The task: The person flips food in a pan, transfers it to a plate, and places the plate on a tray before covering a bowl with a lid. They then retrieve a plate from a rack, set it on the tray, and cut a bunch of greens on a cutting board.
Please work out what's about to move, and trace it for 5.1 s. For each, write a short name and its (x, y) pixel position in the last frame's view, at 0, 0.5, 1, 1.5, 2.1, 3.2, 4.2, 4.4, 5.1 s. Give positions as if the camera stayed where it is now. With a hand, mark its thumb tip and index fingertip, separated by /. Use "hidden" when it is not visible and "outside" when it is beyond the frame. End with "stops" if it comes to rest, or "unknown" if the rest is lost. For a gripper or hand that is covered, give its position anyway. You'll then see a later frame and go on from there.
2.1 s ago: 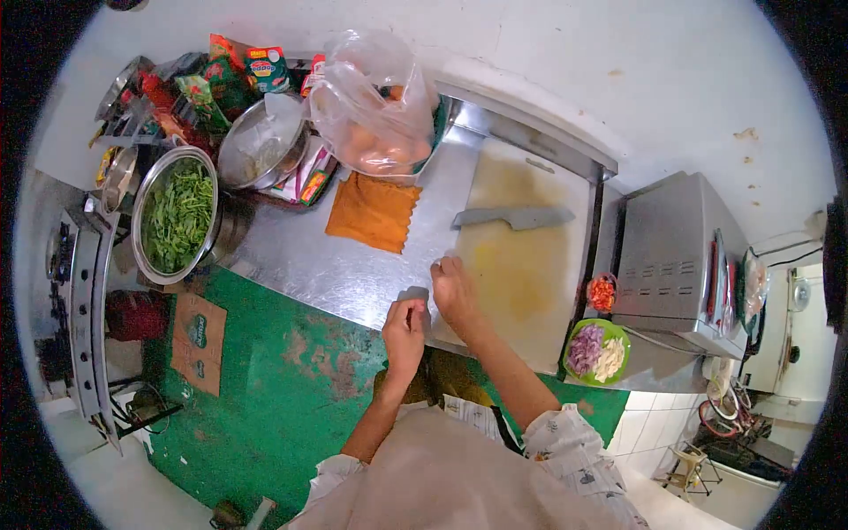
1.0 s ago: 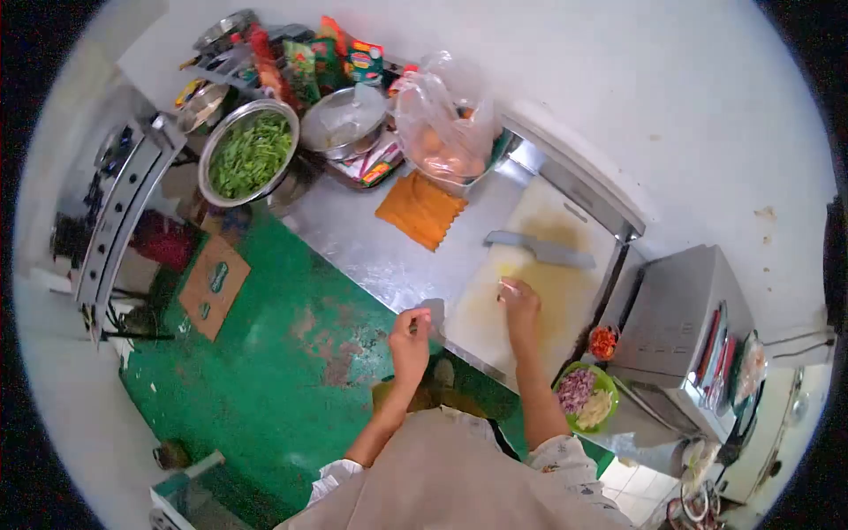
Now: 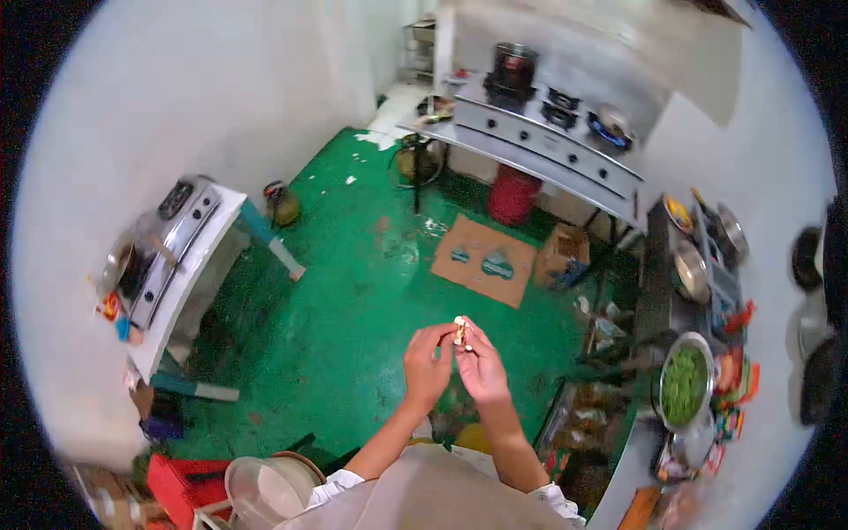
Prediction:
handful of pale vegetable scraps: (460, 331) (334, 279) (223, 391) (155, 427) (136, 470) hidden hidden hidden hidden
left hand: (454, 335)/(453, 324) (350, 301)/(326, 278) (246, 400)/(216, 396) (167, 433)/(147, 431) (139, 461)/(128, 468) outside (194, 505)/(202, 516) (227, 476)/(238, 488) (352, 415)/(380, 412)
right hand: (471, 327)/(462, 315) (341, 278)/(333, 276) (224, 383)/(221, 388) (158, 420)/(159, 424) (135, 465)/(140, 472) outside (192, 518)/(199, 524) (186, 474)/(195, 490) (366, 474)/(385, 444)

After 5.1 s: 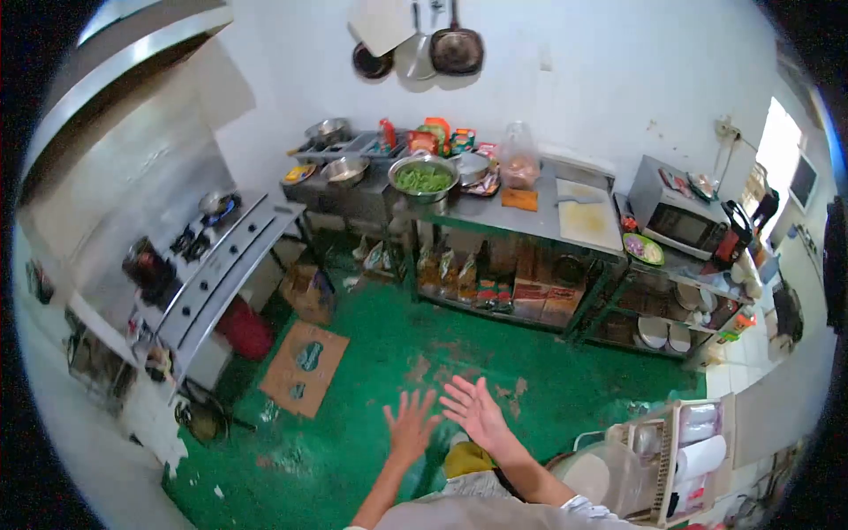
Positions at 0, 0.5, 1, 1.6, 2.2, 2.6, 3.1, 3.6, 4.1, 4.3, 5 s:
left hand: (438, 421)/(430, 398) (454, 385)/(453, 381) outside unknown
right hand: (486, 376)/(456, 377) (539, 417)/(546, 408) outside unknown

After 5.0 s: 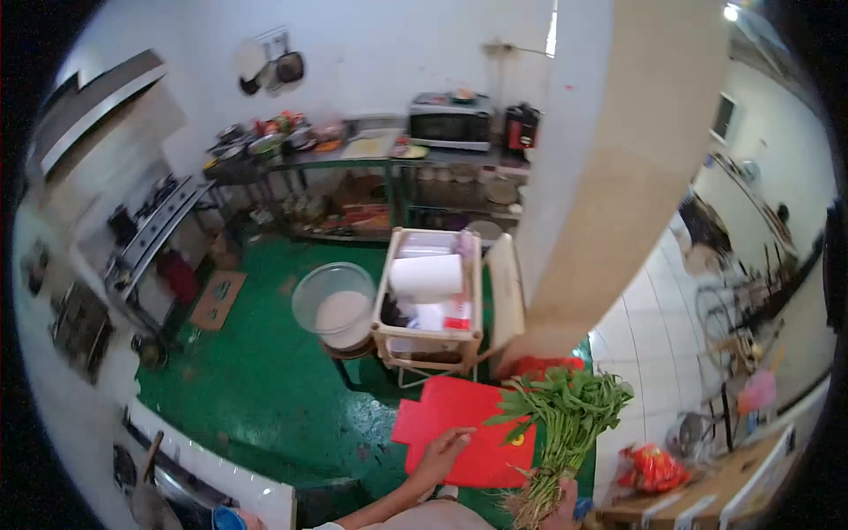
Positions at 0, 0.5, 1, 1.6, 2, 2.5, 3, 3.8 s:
bunch of leafy greens with roots: (562, 435) (441, 360) (371, 276) (338, 266) (303, 258) (291, 224) (358, 177) (394, 155)
left hand: (470, 412)/(476, 408) (368, 353)/(380, 351) (283, 283)/(291, 282) (269, 275)/(276, 274) (237, 276)/(244, 276) (221, 253)/(226, 254) (275, 199)/(280, 201) (346, 166)/(345, 166)
right hand: (565, 456)/(544, 449) (437, 386)/(420, 390) (353, 288)/(349, 295) (325, 272)/(322, 277) (288, 261)/(286, 267) (276, 223)/(274, 228) (340, 179)/(344, 185) (376, 160)/(381, 161)

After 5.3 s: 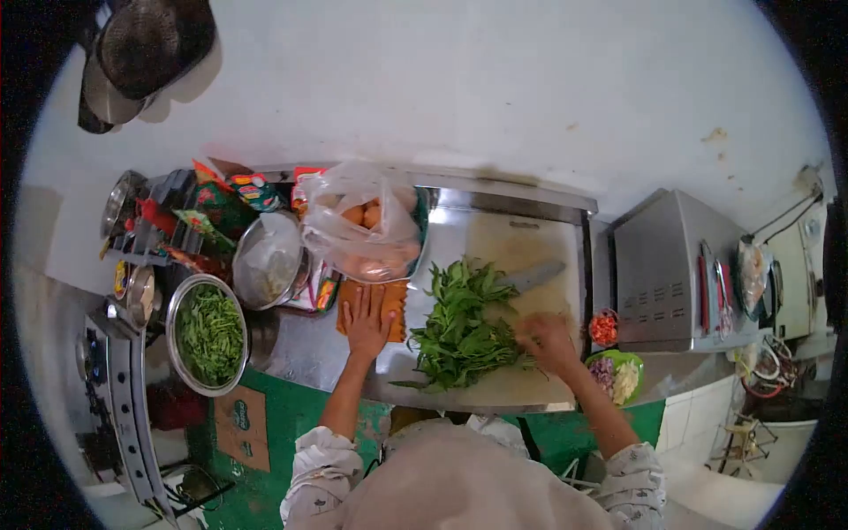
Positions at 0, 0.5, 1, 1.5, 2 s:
grey kitchen knife: (522, 280) (522, 280) (522, 277) (541, 272) (547, 360)
left hand: (392, 310)/(379, 285) (484, 359)/(476, 328) (476, 363)/(460, 344) (504, 369)/(492, 328) (495, 363)/(486, 327)
right hand: (519, 339)/(522, 312) (484, 303)/(482, 289) (477, 281)/(483, 278) (550, 291)/(553, 271) (540, 398)/(542, 386)

